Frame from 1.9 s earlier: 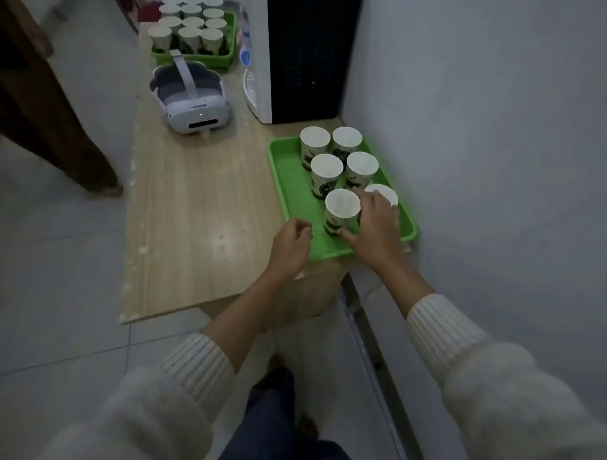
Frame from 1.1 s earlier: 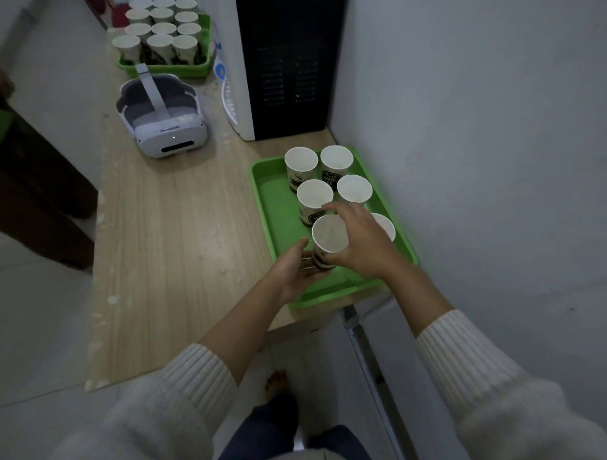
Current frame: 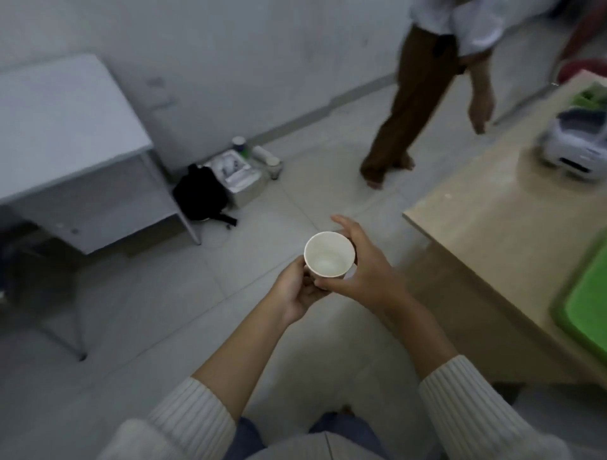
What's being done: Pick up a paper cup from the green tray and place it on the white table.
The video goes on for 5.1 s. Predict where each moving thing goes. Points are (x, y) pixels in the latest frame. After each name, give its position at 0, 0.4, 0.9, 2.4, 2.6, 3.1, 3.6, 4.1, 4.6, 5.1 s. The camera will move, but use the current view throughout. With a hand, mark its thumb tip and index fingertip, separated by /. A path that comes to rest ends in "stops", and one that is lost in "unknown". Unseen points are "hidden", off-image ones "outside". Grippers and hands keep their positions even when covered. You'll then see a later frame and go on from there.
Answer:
white printed paper cup: (328, 258) (121, 249) outside outside stops
left hand: (319, 260)/(332, 260) (110, 253)/(134, 250) outside outside outside (40, 161)/(46, 164) (177, 229)/(178, 233) (344, 289)/(346, 291) (533, 320)/(537, 319) outside
right hand: (314, 282)/(331, 217) (88, 281)/(102, 208) outside outside outside (49, 152)/(44, 144) (184, 240)/(181, 238) (355, 312)/(353, 306) (520, 354)/(529, 351) outside

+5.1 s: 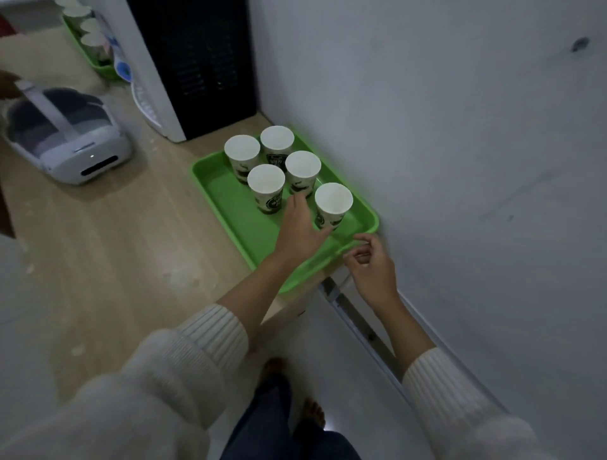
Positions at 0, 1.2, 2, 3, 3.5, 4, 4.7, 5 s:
white printed paper cup: (332, 206) (407, 280) outside hidden hidden hidden hidden hidden
left hand: (331, 226)/(308, 191) (419, 310)/(416, 255) unknown
right hand: (348, 256)/(352, 238) (412, 292)/(405, 276) outside unknown

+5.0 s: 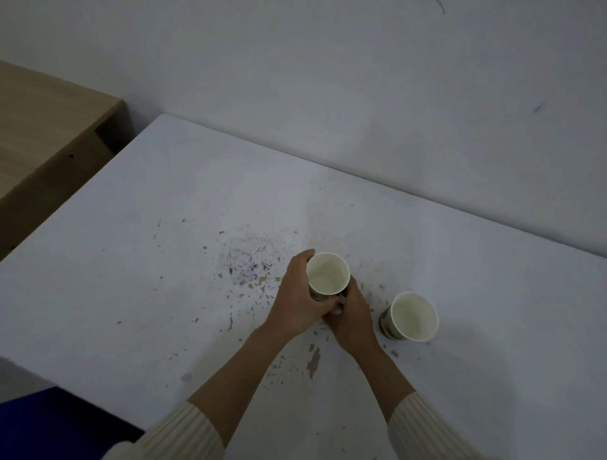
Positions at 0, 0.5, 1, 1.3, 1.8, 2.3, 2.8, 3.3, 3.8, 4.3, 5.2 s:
left hand: (339, 295)/(316, 251) (361, 328)/(335, 283) outside outside unknown
right hand: (316, 300)/(326, 272) (338, 382)/(350, 344) outside outside unknown

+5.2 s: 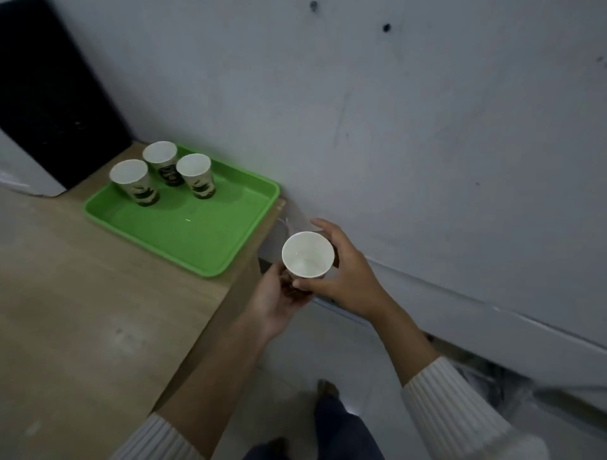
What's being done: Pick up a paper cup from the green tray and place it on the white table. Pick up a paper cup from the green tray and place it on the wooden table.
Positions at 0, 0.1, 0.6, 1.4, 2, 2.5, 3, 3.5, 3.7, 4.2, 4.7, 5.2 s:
white printed paper cup: (307, 260) (325, 277) outside hidden hidden hidden hidden hidden hidden hidden hidden hidden
left hand: (293, 263)/(312, 265) (308, 279)/(327, 281) outside unknown
right hand: (295, 288)/(310, 226) (308, 307)/(334, 244) outside unknown

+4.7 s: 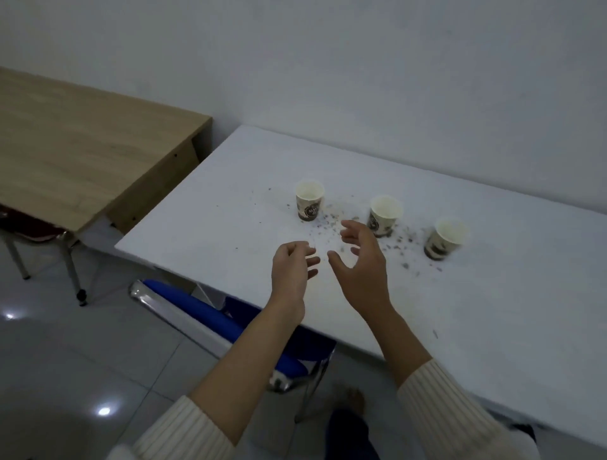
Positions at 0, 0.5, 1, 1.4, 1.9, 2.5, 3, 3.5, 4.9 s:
left hand: (305, 246)/(308, 242) (492, 413)/(504, 409) unknown
right hand: (329, 251)/(341, 223) (509, 438)/(532, 409) unknown

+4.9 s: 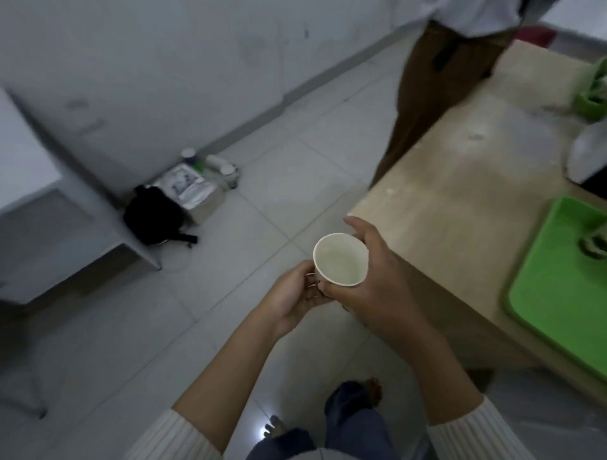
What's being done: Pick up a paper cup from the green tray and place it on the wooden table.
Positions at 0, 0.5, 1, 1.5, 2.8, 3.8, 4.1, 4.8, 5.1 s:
white printed paper cup: (340, 263) (82, 320) outside outside hidden hidden hidden outside outside
left hand: (322, 265)/(342, 266) (63, 336)/(90, 319) outside outside unknown
right hand: (318, 285)/(342, 218) (40, 372)/(25, 285) outside outside unknown

